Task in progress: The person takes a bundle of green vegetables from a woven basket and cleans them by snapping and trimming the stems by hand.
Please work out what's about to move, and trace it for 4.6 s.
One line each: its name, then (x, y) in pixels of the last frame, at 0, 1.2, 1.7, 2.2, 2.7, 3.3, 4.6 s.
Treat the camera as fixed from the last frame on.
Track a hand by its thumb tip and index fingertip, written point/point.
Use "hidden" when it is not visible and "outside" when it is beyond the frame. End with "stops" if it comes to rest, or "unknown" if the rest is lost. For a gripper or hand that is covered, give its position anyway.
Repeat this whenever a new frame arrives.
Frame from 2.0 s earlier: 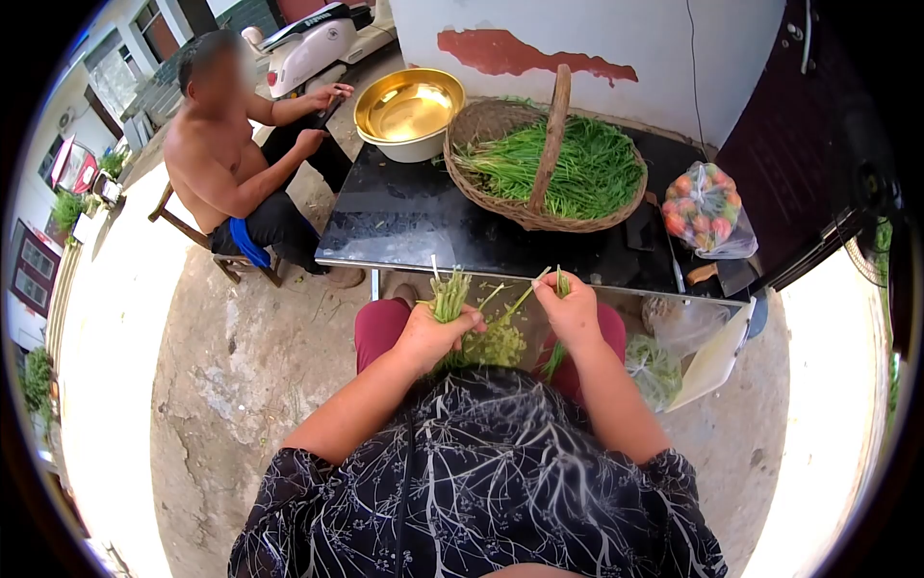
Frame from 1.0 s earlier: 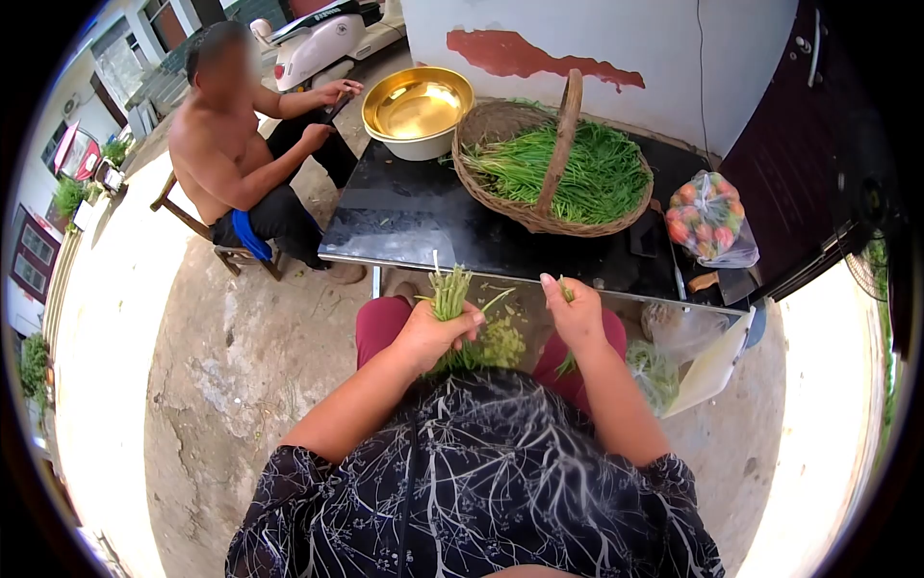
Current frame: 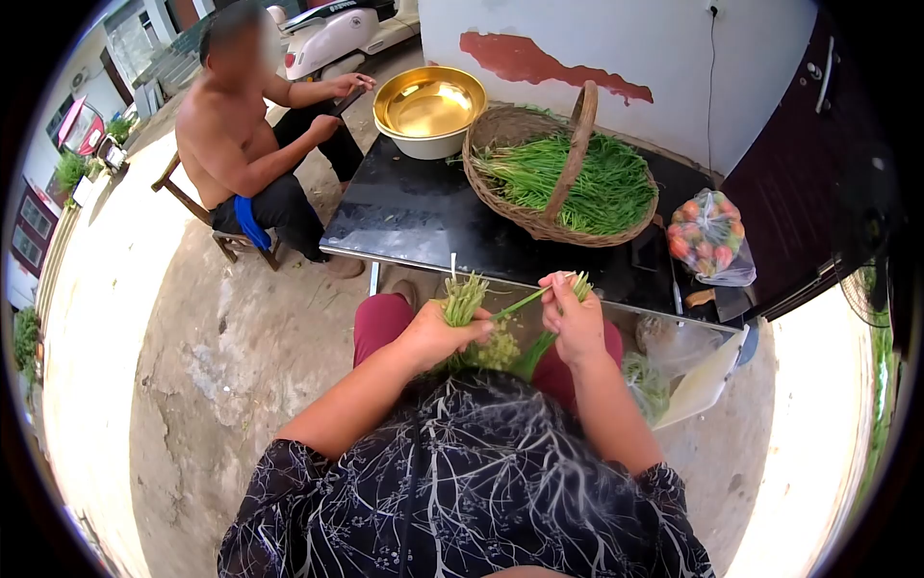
bunch of green vegetable stems: (459, 312) (458, 316) (464, 320) (419, 306) (474, 314) (458, 311) (447, 313)
smaller bunch of green vegetable stems: (569, 306) (524, 319) (540, 310) (606, 319) (548, 313) (556, 310) (559, 321)
left hand: (488, 325)/(487, 322) (484, 321)/(484, 280) (495, 333)/(501, 290) (417, 270)/(415, 269) (504, 323)/(502, 313) (492, 320)/(489, 320) (470, 313)/(468, 271)
right hand: (559, 277)/(544, 284) (497, 313)/(491, 304) (507, 302)/(506, 301) (630, 270)/(624, 272) (523, 303)/(525, 304) (532, 300)/(535, 288) (546, 297)/(533, 300)

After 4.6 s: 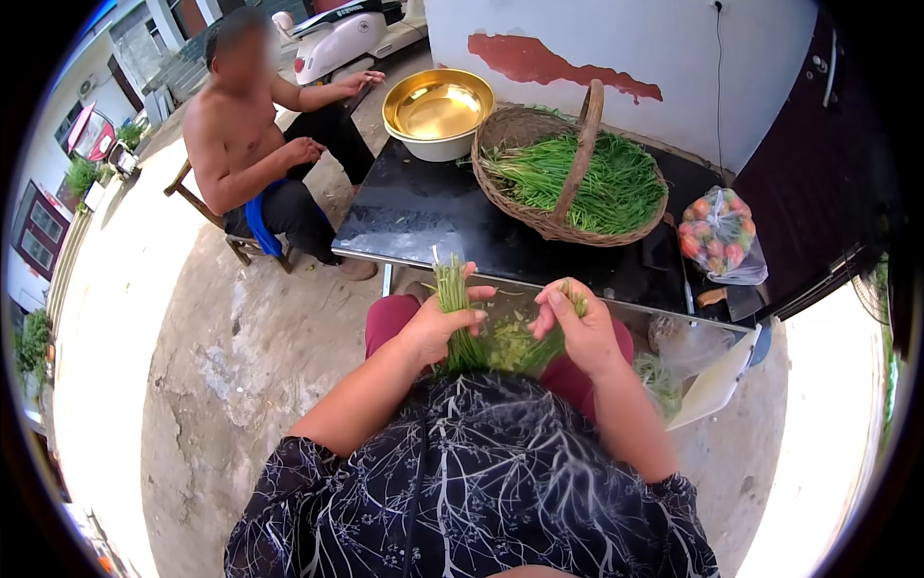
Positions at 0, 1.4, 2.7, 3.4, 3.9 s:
bunch of green vegetable stems: (456, 314) (432, 310) (476, 313) stops
smaller bunch of green vegetable stems: (566, 321) (607, 322) (549, 323) (560, 317) (557, 318)
left hand: (479, 313)/(477, 272) (443, 277)/(445, 281) (505, 331)/(501, 325) stops
right hand: (552, 296)/(540, 300) (627, 269)/(621, 271) (518, 316)/(521, 307) (538, 304)/(542, 304) (530, 309)/(531, 309)

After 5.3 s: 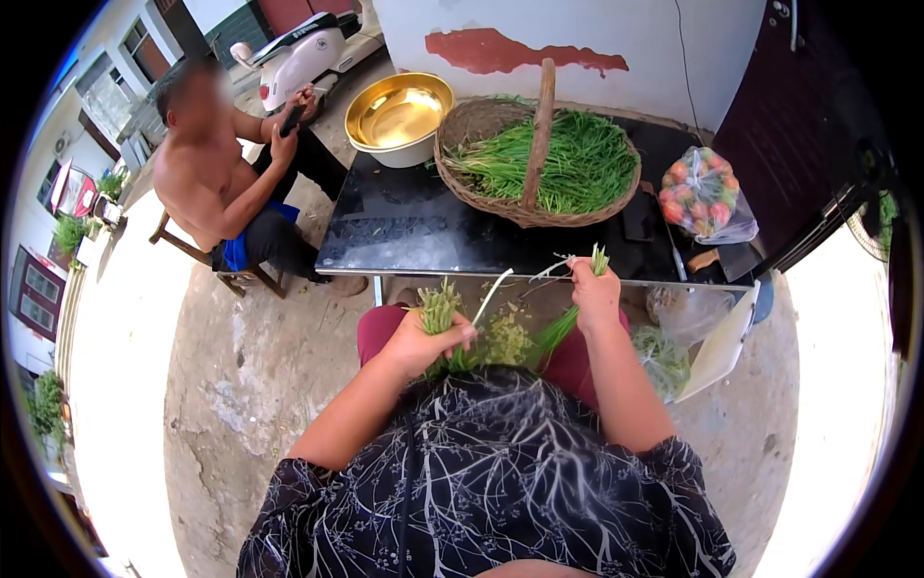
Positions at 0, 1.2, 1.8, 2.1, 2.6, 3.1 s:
smaller bunch of green vegetable stems: (577, 305) (520, 306) (527, 320) (527, 324) (574, 310) (537, 305)
right hand: (573, 262)/(571, 264) (487, 309)/(492, 313) (503, 333)/(507, 332) (510, 340)/(513, 336) (547, 283)/(547, 292) (505, 302)/(499, 302)

